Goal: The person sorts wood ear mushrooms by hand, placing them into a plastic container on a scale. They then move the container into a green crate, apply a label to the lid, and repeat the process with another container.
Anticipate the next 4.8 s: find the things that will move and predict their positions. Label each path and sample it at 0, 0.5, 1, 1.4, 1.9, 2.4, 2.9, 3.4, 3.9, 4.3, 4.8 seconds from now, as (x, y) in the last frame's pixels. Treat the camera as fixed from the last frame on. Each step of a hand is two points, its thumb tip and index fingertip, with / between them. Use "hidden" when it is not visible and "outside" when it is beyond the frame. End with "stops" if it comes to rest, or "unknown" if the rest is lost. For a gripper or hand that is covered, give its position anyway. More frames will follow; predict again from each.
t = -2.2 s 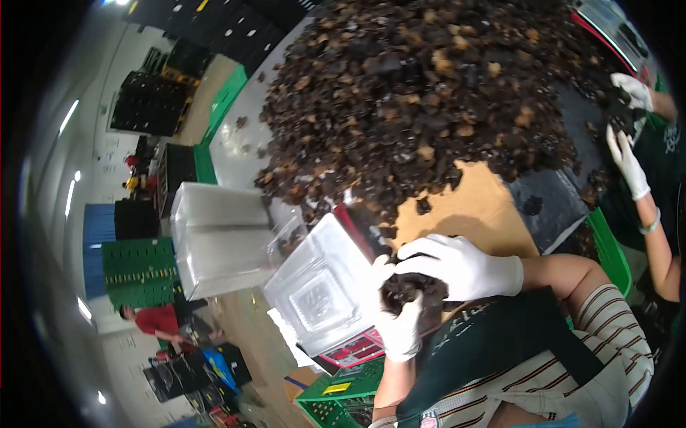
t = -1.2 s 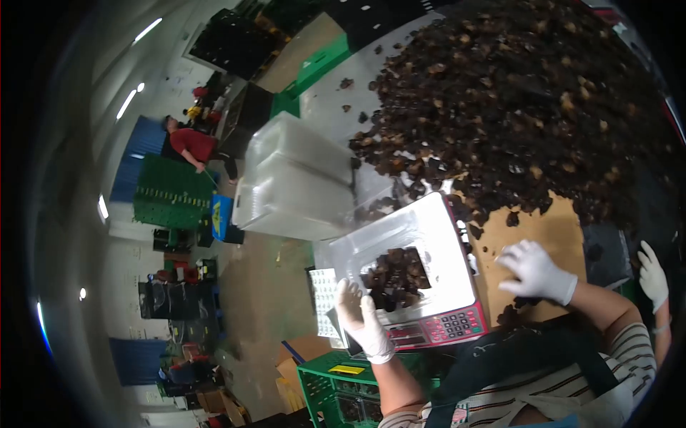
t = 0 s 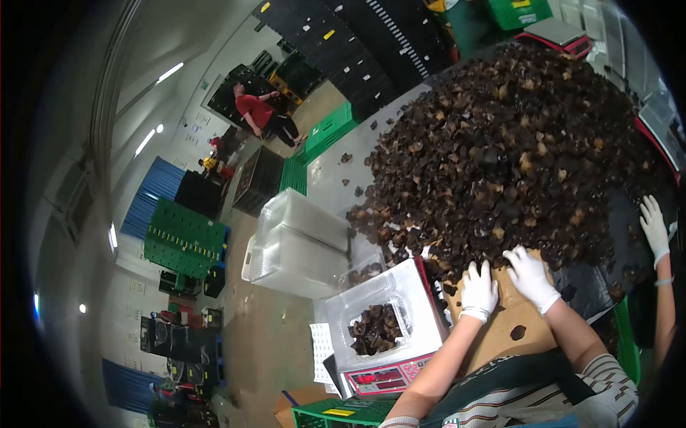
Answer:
small bunch of wood ear mushrooms: (497, 263) (508, 320) (498, 314) (392, 318) hidden hidden hidden hidden hidden hidden hidden
few wood ear mushroom pieces: hidden hidden hidden hidden hidden hidden hidden (502, 308) (532, 291) (489, 322) (479, 324)
left hand: (492, 279)/(484, 261) (502, 315)/(502, 305) (483, 325)/(488, 318) (330, 334)/(328, 325) (309, 340)/(313, 328) (346, 325)/(334, 310) (372, 341)/(358, 322) (387, 354)/(378, 333) (504, 331)/(508, 314) (489, 329)/(478, 305) (483, 332)/(476, 308)
right hand: (511, 270)/(508, 256) (515, 345)/(516, 335) (498, 313)/(498, 303) (388, 326)/(381, 313) (384, 331)/(367, 310) (390, 325)/(381, 316) (438, 277)/(434, 265) (507, 306)/(509, 307) (541, 281)/(537, 281) (503, 301)/(496, 293) (502, 303)/(498, 295)

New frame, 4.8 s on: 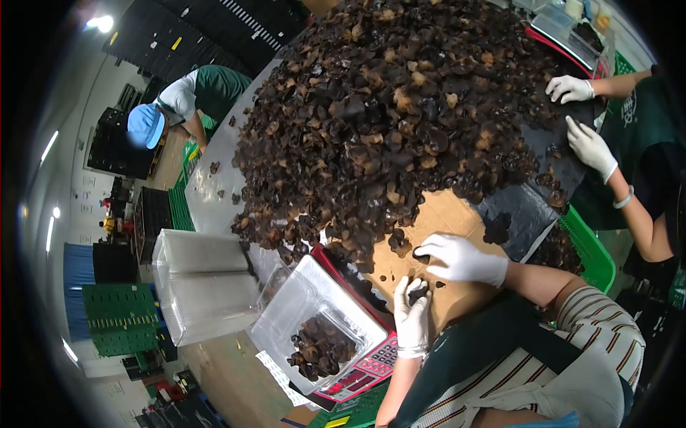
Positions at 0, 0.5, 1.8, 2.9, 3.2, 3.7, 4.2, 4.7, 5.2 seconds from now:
few wood ear mushroom pieces: (416, 293) (419, 287) hidden (473, 302) (485, 293) (434, 292) (435, 297) (438, 300) hidden
left hand: (424, 299)/(404, 277) (428, 297)/(400, 277) (265, 396)/(256, 379) (479, 310)/(481, 290) (486, 301)/(491, 283) (441, 294)/(428, 274) (448, 297)/(436, 280) (452, 304)/(443, 284) (330, 368)/(329, 359)
right hand: (431, 262)/(422, 255) (424, 277)/(409, 271) (417, 297)/(406, 286) (508, 270)/(510, 265) (487, 216)/(485, 203) (458, 246)/(453, 243) (505, 278)/(497, 277) (445, 225)/(432, 218) (341, 329)/(324, 318)

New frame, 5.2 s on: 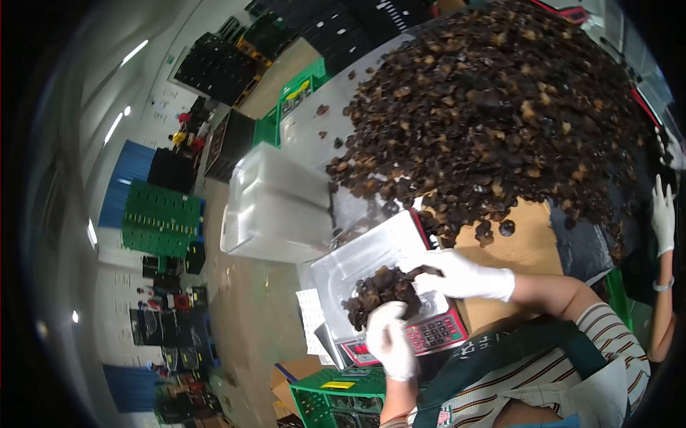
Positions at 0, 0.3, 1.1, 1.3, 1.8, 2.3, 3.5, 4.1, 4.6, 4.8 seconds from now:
clear plastic clamshell container: (381, 293) (381, 293) (385, 285) (388, 292) (396, 299) (433, 333) outside outside outside hidden
large handful of wood ear mushrooms: (382, 296) (382, 296) (382, 296) (382, 296) (394, 304) (430, 337) outside outside hidden hidden
left hand: (395, 318)/(399, 308) (337, 331)/(329, 317) (351, 317)/(346, 299) (321, 337)/(339, 313) (368, 340)/(371, 339) (388, 341)/(376, 332) outside outside outside outside
right hand: (420, 284)/(407, 270) (389, 293)/(377, 285) (383, 227)/(376, 216) (412, 296)/(402, 277) (439, 310)/(435, 298) (457, 285)/(445, 285) (378, 395)/(372, 392) (365, 396)/(361, 392) (368, 400)/(364, 395) (378, 399)/(376, 394)

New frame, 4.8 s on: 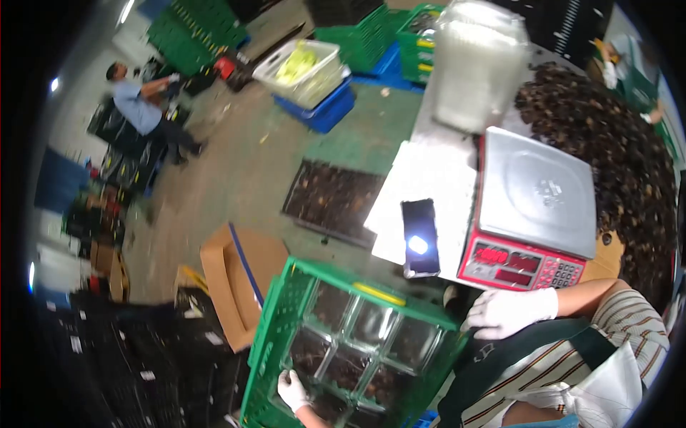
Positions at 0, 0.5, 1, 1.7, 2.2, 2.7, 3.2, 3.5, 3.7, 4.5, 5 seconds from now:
sheet of sticker labels: (423, 187) (423, 187) (406, 196) (500, 80) (554, 321) (525, 394) outside outside outside (389, 420) (390, 419)
black smartphone: (420, 238) (421, 235) (423, 223) (432, 228) (427, 233) stops
left hand: (292, 370)/(287, 369) (429, 250)/(390, 234) (446, 240)/(396, 211) (448, 235)/(407, 205) (527, 343)/(507, 318) (484, 418)/(486, 416) outside outside outside outside/(363, 427) outside
right hand: (478, 337)/(467, 330) (552, 290)/(539, 279) (424, 172)/(417, 168) (516, 77)/(504, 71) (549, 323)/(543, 311) (510, 415)/(499, 409) outside (401, 368)/(394, 364) (404, 367)/(392, 362) outside (320, 318)/(320, 312)

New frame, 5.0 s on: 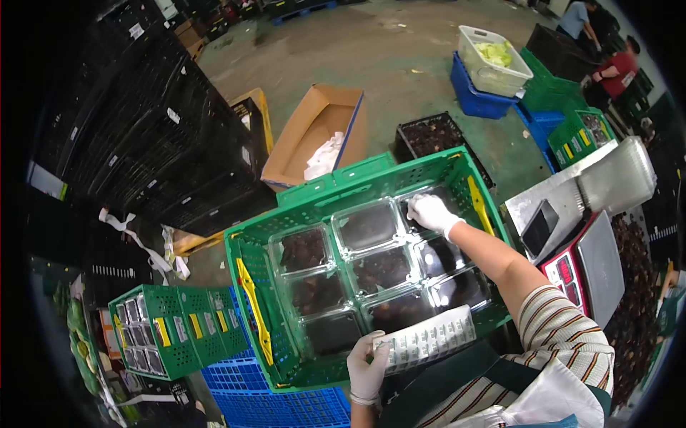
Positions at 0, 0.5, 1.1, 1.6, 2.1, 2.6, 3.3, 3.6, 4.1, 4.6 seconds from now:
sheet of sticker labels: (426, 339) (392, 351) (384, 360) (385, 361) (385, 369) (351, 381) (330, 396) (339, 390) (343, 398) (324, 396)
left hand: (384, 343)/(383, 336) (339, 361)/(340, 357) (344, 372)/(335, 367) (330, 372)/(329, 370) (333, 373)/(336, 372) (301, 403)/(306, 406) (285, 414)/(290, 415) (299, 403)/(299, 404) (310, 404)/(312, 403) (288, 407)/(291, 408)
right hand: (410, 214)/(413, 210) (418, 324)/(405, 308) (418, 325)/(408, 313) (406, 321)/(407, 320) (402, 342)/(401, 331) (344, 233)/(350, 224) (375, 310)/(364, 306) (349, 325)/(349, 313) (325, 392)/(327, 385) (299, 326)/(295, 315)

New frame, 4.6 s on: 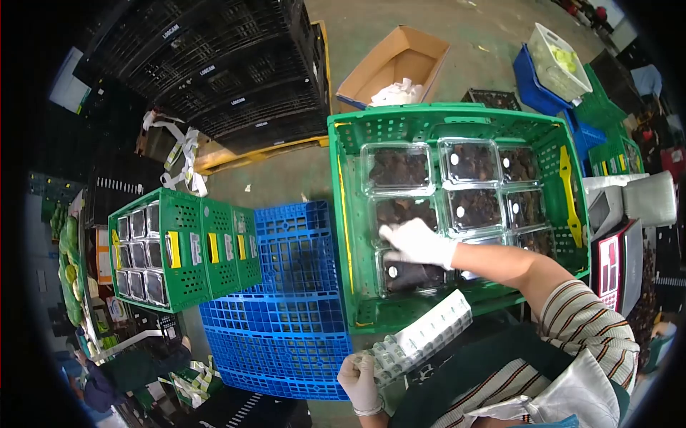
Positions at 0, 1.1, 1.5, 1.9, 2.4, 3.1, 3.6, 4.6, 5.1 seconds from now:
clear plastic clamshell container: hidden hidden hidden hidden hidden (659, 180) (681, 181) (633, 283) (633, 283)
sheet of sticker labels: (421, 338) (442, 321) (615, 276) (631, 189) (621, 199) stops
left hand: (367, 355)/(369, 356) (369, 323)/(370, 323) (570, 236)/(562, 214) (602, 175)/(601, 165) (597, 194)/(591, 187) (658, 163)/(660, 153) (677, 164)/(678, 158) (637, 324)/(643, 310) (586, 355)/(593, 352)
right hand: (389, 251)/(390, 236) (481, 203)/(478, 195) (601, 308)/(600, 303) (604, 363)/(605, 361) (602, 368)/(602, 365) (606, 349)/(604, 346) (597, 360)/(595, 357) (609, 339)/(612, 337) (585, 368)/(592, 362)

